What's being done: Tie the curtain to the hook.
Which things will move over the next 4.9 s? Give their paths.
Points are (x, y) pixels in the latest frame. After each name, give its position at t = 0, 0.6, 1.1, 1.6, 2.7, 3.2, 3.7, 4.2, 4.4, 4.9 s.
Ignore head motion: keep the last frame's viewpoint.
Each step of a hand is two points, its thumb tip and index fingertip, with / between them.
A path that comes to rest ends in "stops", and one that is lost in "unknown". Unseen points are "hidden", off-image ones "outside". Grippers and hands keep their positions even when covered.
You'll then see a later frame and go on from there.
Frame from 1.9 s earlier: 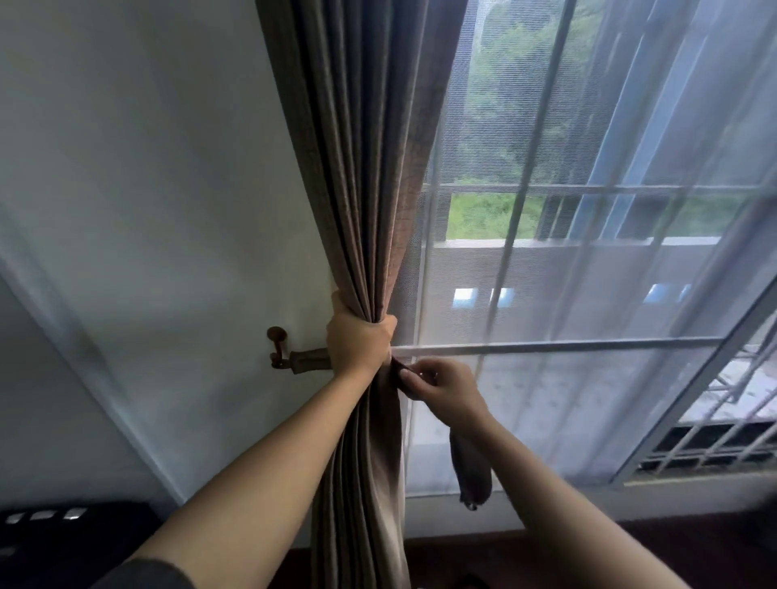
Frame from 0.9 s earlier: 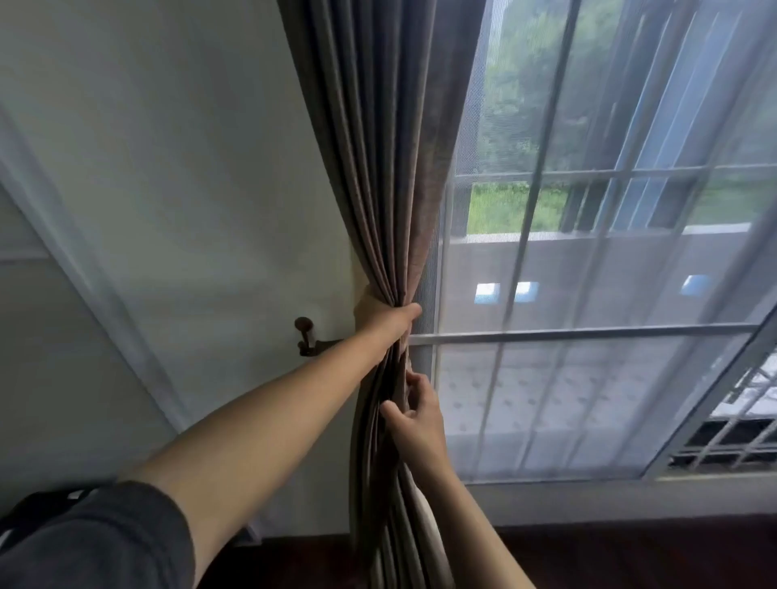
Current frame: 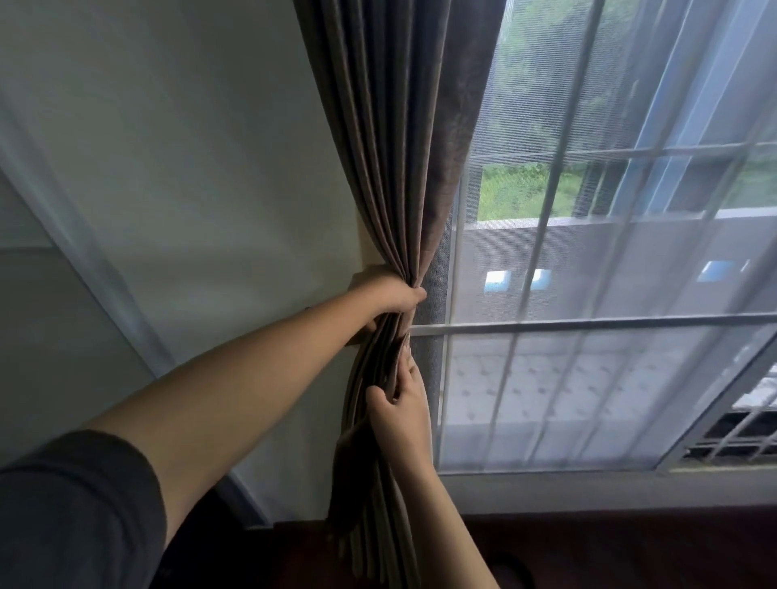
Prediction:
brown pleated curtain: (404, 243) (409, 244) (419, 246) (393, 261) (395, 282) (385, 285) (387, 286) (403, 281) (403, 284) (396, 284)
brown fabric curtain tieback: (384, 376) (391, 370) (396, 344) (394, 365) (399, 377) (395, 387) (397, 392) (409, 387) stops
left hand: (425, 290)/(397, 287) (427, 288)/(406, 295) (435, 296)/(410, 288) (352, 360)/(358, 332) (380, 370)/(400, 369) (382, 367)/(398, 370) (381, 370)/(402, 372) (377, 364)/(392, 358) (378, 366)/(392, 365) (373, 369)/(387, 370)
right hand: (371, 390)/(395, 340) (394, 355)/(420, 340) (374, 350)/(395, 325) (377, 365)/(392, 352) (376, 390)/(385, 362) (404, 379)/(401, 361) (409, 391)/(396, 380) (422, 374)/(411, 372) (424, 362)/(410, 358) (411, 365)/(409, 379)

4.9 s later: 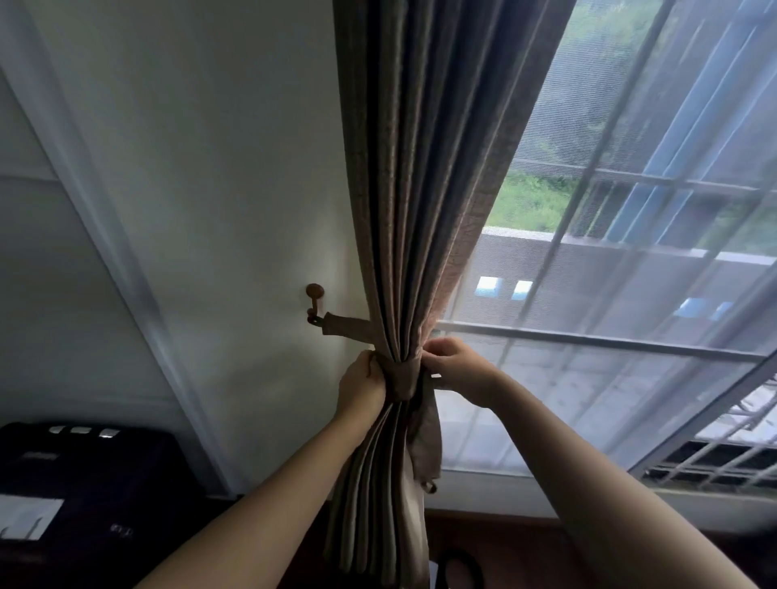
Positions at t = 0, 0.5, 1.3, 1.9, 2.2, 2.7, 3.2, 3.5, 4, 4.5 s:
brown pleated curtain: (409, 273) (406, 274) (415, 265) (421, 265) (422, 262) (425, 260) (431, 260) (425, 258) (424, 263) (408, 271)
brown fabric curtain tieback: (402, 376) (397, 377) (400, 383) (395, 378) (393, 374) (381, 368) (372, 361) (371, 351) (374, 353) (382, 352)
left hand: (374, 354)/(387, 357) (405, 398)/(386, 398) (400, 362)/(395, 362) (388, 367)/(387, 355) (387, 353)/(368, 365) (340, 364)/(325, 367) (303, 343)/(313, 338) (316, 302)/(310, 298) (316, 307)/(314, 307) (318, 362)/(312, 339)
right hand: (412, 355)/(410, 368) (417, 360)/(405, 360) (384, 339)/(405, 324) (392, 331)/(409, 323) (396, 330)/(407, 321) (398, 334)/(410, 327) (399, 331)/(408, 323) (390, 326)/(403, 322) (392, 324)/(404, 318) (391, 390)/(417, 351)

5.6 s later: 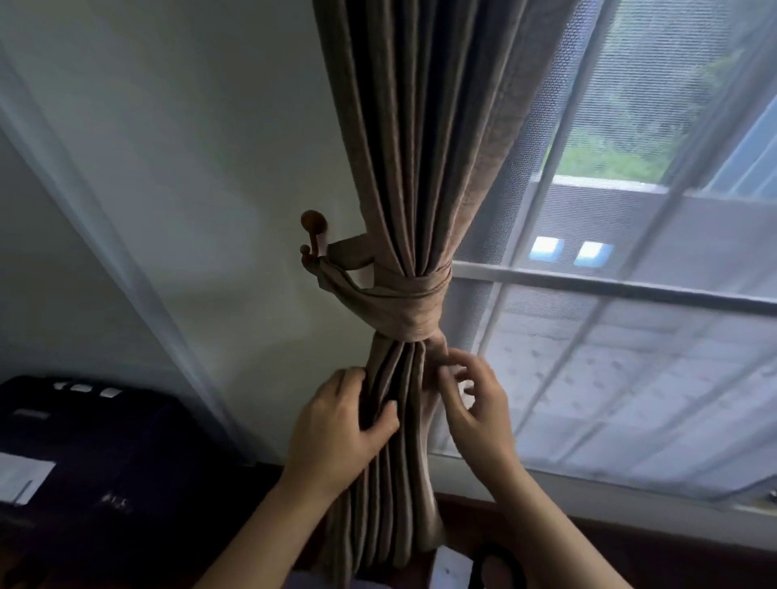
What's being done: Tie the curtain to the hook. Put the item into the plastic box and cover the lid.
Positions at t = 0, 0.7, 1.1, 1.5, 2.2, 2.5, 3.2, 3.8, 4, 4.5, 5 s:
brown pleated curtain: (415, 237) (424, 235) (427, 238) (433, 232) (384, 286) (439, 281) (432, 340) (428, 320) (425, 317) (375, 496) (375, 496)
left hand: (390, 402)/(367, 390) (391, 385)/(368, 374) (397, 375)/(375, 365) (393, 383)/(386, 329) (365, 415)/(357, 365) (340, 349)/(352, 332) (347, 430)/(348, 423) (373, 387)/(366, 390) (346, 385)/(340, 400) (320, 448)/(314, 430) outside
right hand: (441, 370)/(432, 357) (437, 337)/(437, 362) (427, 350)/(426, 363) (420, 394)/(428, 328) (381, 367)/(361, 383) (423, 366)/(388, 350) (416, 439)/(402, 450) (401, 398)/(450, 354) (418, 388)/(427, 393) (434, 465)/(443, 436) outside

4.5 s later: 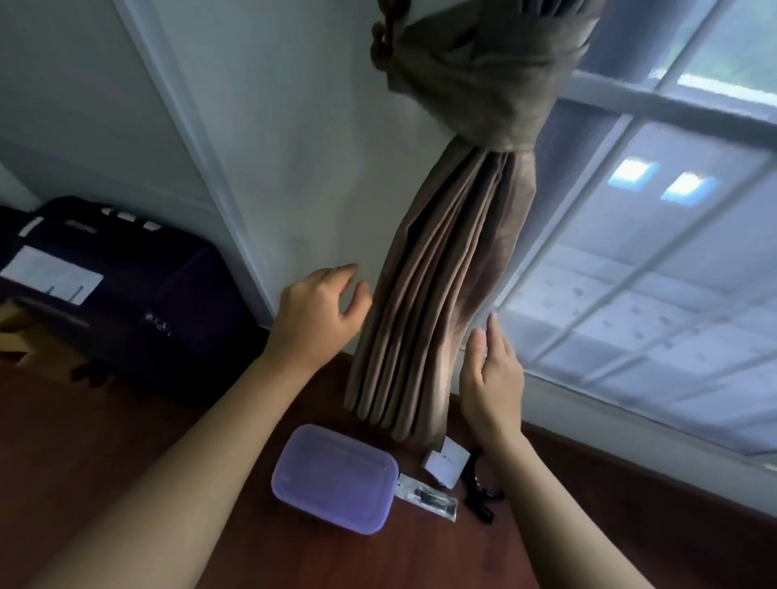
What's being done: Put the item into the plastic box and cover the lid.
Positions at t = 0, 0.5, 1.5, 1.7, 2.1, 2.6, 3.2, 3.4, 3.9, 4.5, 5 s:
translucent purple plastic box: (335, 481) (335, 481) (333, 485) (333, 495) (417, 558) (447, 582) stops
translucent purple plastic lid: (335, 479) (335, 479) (334, 482) (334, 493) (418, 553) (448, 578) (448, 581) (448, 580) (450, 584) (451, 585) outside
left hand: (361, 286)/(354, 273) (301, 465)/(297, 453) (295, 448)/(281, 452) (296, 455)/(281, 458) (374, 503)/(361, 505) (407, 526)/(393, 525) (415, 529)/(403, 513) (417, 525)/(403, 519) (420, 526)/(401, 521) (420, 527)/(405, 522) (424, 552)/(408, 502)
right hand: (478, 335)/(490, 315) (412, 498)/(430, 485) (381, 478)/(400, 465) (388, 486)/(404, 472) (474, 556)/(487, 543) (508, 585)/(520, 569) (508, 587)/(522, 571) (510, 588)/(521, 573) outside/(521, 580) outside/(526, 578) (517, 577)/(517, 559)

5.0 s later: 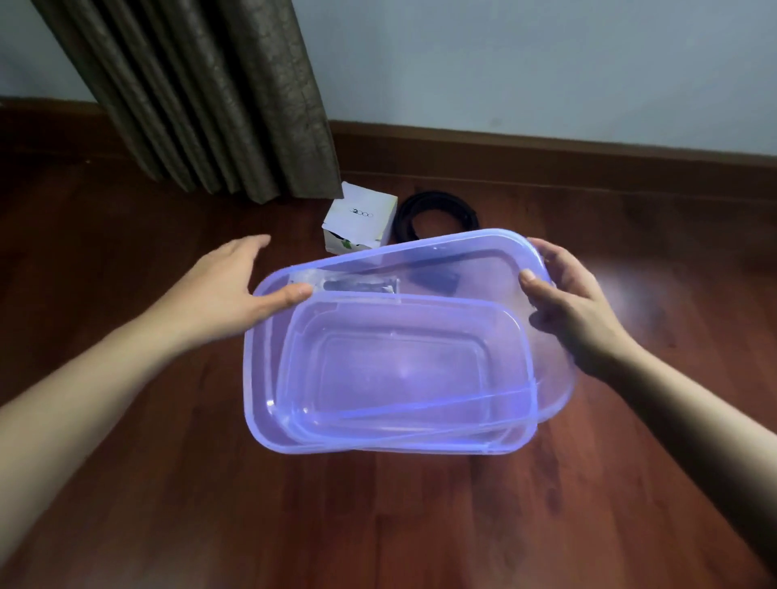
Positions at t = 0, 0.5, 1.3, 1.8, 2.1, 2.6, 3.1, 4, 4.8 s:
translucent purple plastic lid: (407, 338) (180, 338) (160, 383) (161, 376) stops
small white cardboard box: (359, 219) (359, 219) (359, 219) (359, 219) (359, 219) (362, 217) (363, 221) (361, 350) (354, 349)
left hand: (315, 288)/(273, 235) (152, 269)/(153, 235) (107, 358)/(87, 348) (153, 309)/(127, 282) (279, 263)/(263, 229) (383, 246)/(345, 223) (377, 230)/(353, 216) (387, 402)/(353, 342) (373, 399)/(347, 364)
right hand: (517, 271)/(509, 245) (295, 200)/(309, 167) (194, 388)/(203, 336) (191, 323)/(220, 270) (312, 302)/(343, 259) (466, 343)/(493, 313) (465, 343)/(498, 312) (466, 345)/(495, 309) (469, 348)/(503, 307)

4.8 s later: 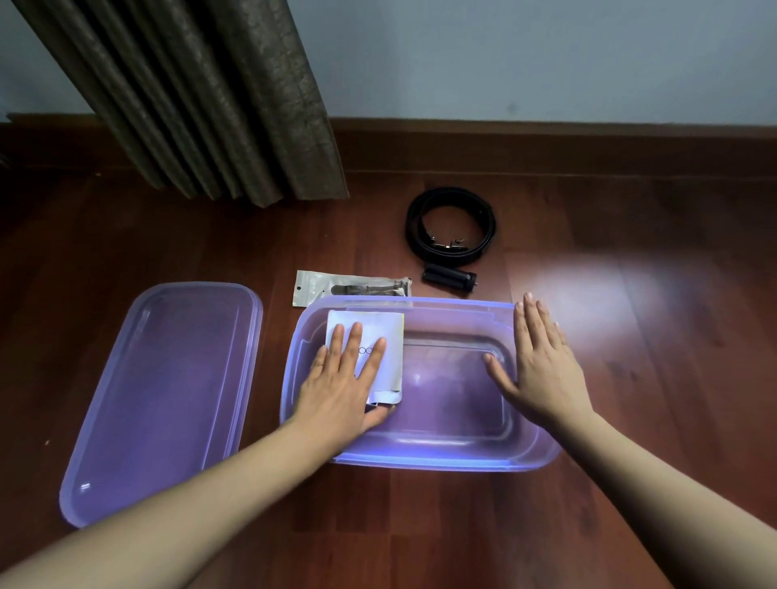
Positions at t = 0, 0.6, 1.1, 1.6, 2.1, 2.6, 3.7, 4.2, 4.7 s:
coiled black belt: (450, 227) (450, 227) (447, 224) (482, 301) (473, 375) stops
small black cylindrical device: (448, 278) (448, 278) (448, 278) (448, 278) (448, 278) (448, 278) (471, 256) (472, 380) (473, 370)
left hand: (385, 412)/(358, 373) (416, 249)/(458, 222) (428, 239)/(457, 227) (422, 334)/(471, 319) (437, 396)/(455, 403) (425, 388)/(413, 399) (467, 269)/(470, 248) (463, 367)/(470, 361) (401, 274)/(399, 254)
right hand: (489, 353)/(524, 308) (490, 344)/(523, 310) (493, 342)/(522, 311) (548, 318)/(521, 310) (548, 315)/(525, 304) (541, 320)/(522, 305) stops

